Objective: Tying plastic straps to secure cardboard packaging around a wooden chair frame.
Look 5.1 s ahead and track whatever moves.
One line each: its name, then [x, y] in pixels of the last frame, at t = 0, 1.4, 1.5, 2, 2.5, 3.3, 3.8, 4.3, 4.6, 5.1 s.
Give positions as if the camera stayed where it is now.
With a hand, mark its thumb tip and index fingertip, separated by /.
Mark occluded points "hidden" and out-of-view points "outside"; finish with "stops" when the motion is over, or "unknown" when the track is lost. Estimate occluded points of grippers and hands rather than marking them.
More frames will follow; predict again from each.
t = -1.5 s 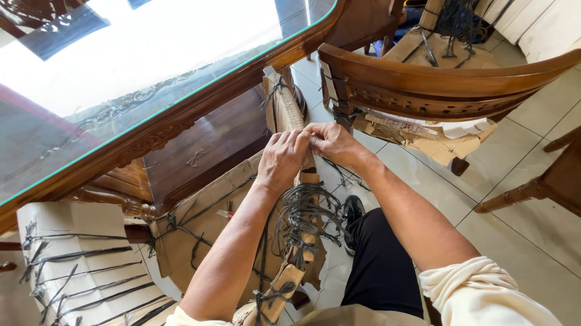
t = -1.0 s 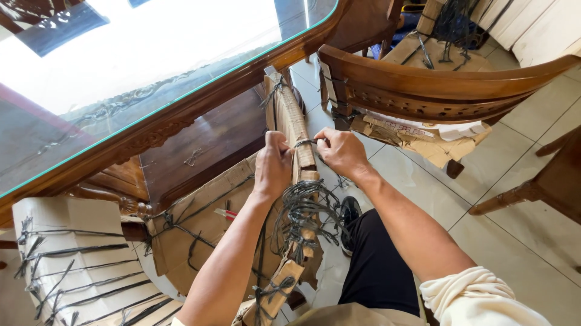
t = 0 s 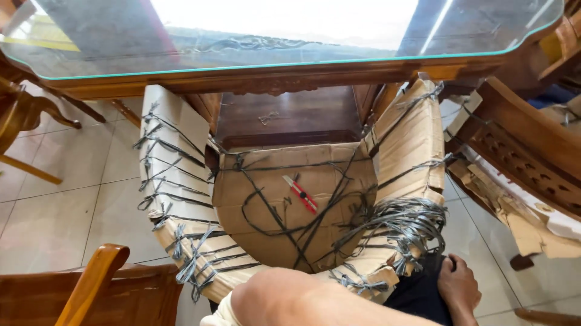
dark plastic strap: hidden hidden [413, 229] [423, 212] [410, 184] [425, 182] [407, 172] [398, 168] [394, 167] [411, 159]
bundle of dark plastic straps: [404, 225] [408, 232] [405, 236] [394, 240] stops
left hand: [396, 295]/[430, 280] [405, 188]/[395, 201] [406, 200]/[391, 213] [393, 210]/[396, 208] [333, 144]/[336, 149] [409, 183]/[408, 198] [408, 184]/[407, 143] [394, 169]/[393, 170] [390, 167]/[390, 169] [376, 167]/[375, 167]
right hand: [449, 259]/[453, 256] [422, 239]/[425, 229] [423, 254]/[423, 254] [448, 245]/[441, 241] [523, 244]/[508, 245] [452, 182]/[444, 183] [410, 172]/[414, 171] [406, 159]/[406, 166] [399, 164]/[398, 167] [469, 139]/[453, 161]

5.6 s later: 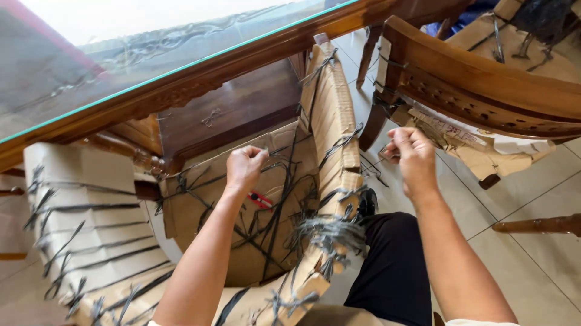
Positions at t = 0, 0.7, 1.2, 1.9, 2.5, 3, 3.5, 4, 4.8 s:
dark plastic strap: [289, 168] [312, 169] [305, 178] [294, 154] [307, 151] [344, 89] [337, 82] [334, 84] [321, 97]
left hand: [267, 152]/[266, 155] [312, 167]/[312, 167] [308, 171]/[312, 168] [273, 146]/[262, 155] [265, 112]/[259, 124] [332, 71]/[338, 80] [337, 82]/[339, 89] [333, 79]/[329, 91] [322, 76]/[322, 90]
right hand: [397, 132]/[389, 137] [335, 177]/[335, 171] [319, 179]/[321, 169] [429, 119]/[422, 126] [454, 90]/[445, 100] [359, 68]/[354, 79] [346, 63]/[334, 60] [340, 77]/[345, 83] [326, 97]/[330, 94]

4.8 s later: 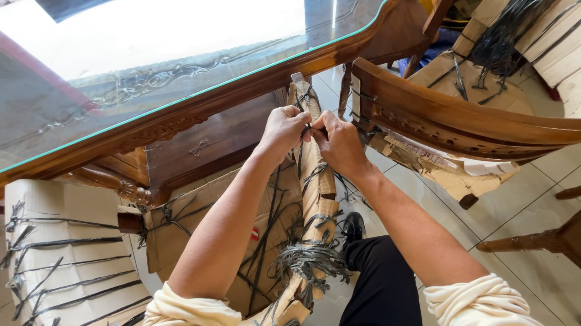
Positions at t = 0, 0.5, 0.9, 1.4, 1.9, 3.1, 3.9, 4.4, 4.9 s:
dark plastic strap: [308, 129] [303, 132] [312, 129] [312, 131] [320, 136] [334, 122] [325, 137] stops
left hand: [309, 110]/[309, 122] [301, 109]/[297, 116] [313, 135]/[308, 136] [282, 119]/[283, 134] [263, 146]/[273, 168] [322, 130]/[326, 128] [316, 128]/[311, 131] [314, 133]/[308, 125] [310, 134]/[315, 122]
right hand: [313, 129]/[316, 126] [314, 130]/[311, 124] [317, 125]/[316, 129] [330, 129]/[335, 138] [332, 134]/[331, 145] [330, 122]/[334, 127] [326, 145]/[324, 145] [331, 142]/[330, 146] [326, 141]/[325, 144]

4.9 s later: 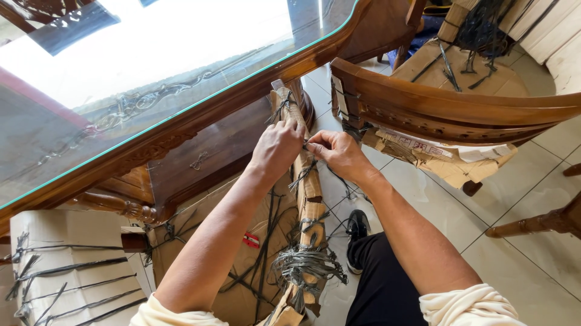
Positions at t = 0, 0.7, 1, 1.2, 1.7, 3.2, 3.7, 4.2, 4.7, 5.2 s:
dark plastic strap: [305, 144] [304, 133] [296, 137] [274, 172] stops
dark plastic strap: [348, 187] [348, 187] [348, 187] [348, 187] [348, 187] [348, 187] [342, 178] [343, 154] [314, 299] [298, 297]
left hand: [295, 139]/[299, 127] [294, 138]/[299, 127] [285, 143]/[283, 139] [278, 159]/[273, 151] [332, 240]/[310, 198] unknown
right hand: [309, 146]/[309, 148] [305, 134]/[300, 134] [314, 131]/[313, 129] [325, 140]/[325, 135] [376, 232]/[379, 227] [353, 201]/[350, 196] [363, 208]/[362, 204] [358, 160]/[350, 161] [400, 306]/[333, 270] [382, 293]/[333, 258]

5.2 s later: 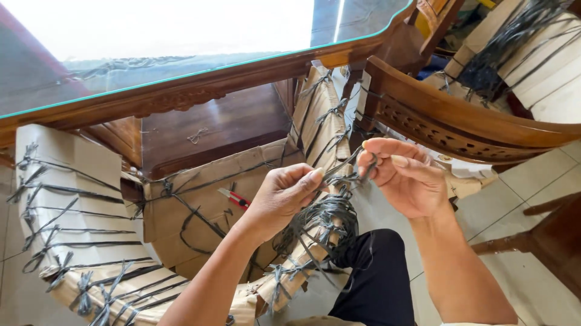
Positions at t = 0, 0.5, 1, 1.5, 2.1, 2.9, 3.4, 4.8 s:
dark plastic strap: [343, 168] [333, 161] [326, 165] [328, 174] [304, 146] [300, 125] [282, 126] [271, 166]
left hand: [319, 175]/[328, 189] [302, 174]/[304, 179] [296, 170]/[299, 175] [296, 169]/[298, 173] [249, 166]/[255, 174] [257, 159]/[264, 166] [249, 151]/[253, 160] [264, 154]/[269, 161]
right hand: [398, 160]/[370, 146] [356, 148]/[350, 133] [349, 153]/[346, 164] [340, 170]/[326, 163] [408, 106]/[406, 125] [347, 90]/[347, 111] [357, 93]/[347, 103] [310, 167]/[310, 171]

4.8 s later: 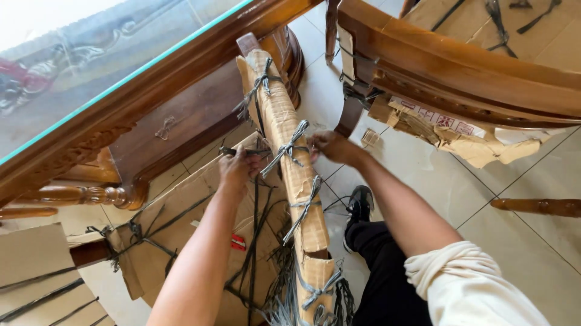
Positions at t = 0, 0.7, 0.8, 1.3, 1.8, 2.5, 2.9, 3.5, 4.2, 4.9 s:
dark plastic strap: [259, 152] [246, 145] [247, 144] [277, 71] [295, 70] [272, 78] [264, 82] [253, 90] [269, 89] [303, 76]
left hand: [243, 146]/[252, 152] [169, 84]/[191, 97] [184, 75]/[204, 90] [279, 70]/[276, 79] [287, 86]/[288, 94] [283, 80]/[289, 84] [257, 70]/[262, 88] [240, 82]/[246, 88] [256, 104]/[256, 97] [271, 73]/[281, 84]
right hand: [309, 144]/[311, 148] [348, 74]/[350, 92] [351, 67]/[352, 86] [286, 69]/[296, 73] [295, 39]/[307, 50] [272, 68]/[282, 66] [265, 85]/[267, 71] [265, 92]/[268, 94] [273, 84]/[278, 81] [330, 52]/[337, 63]

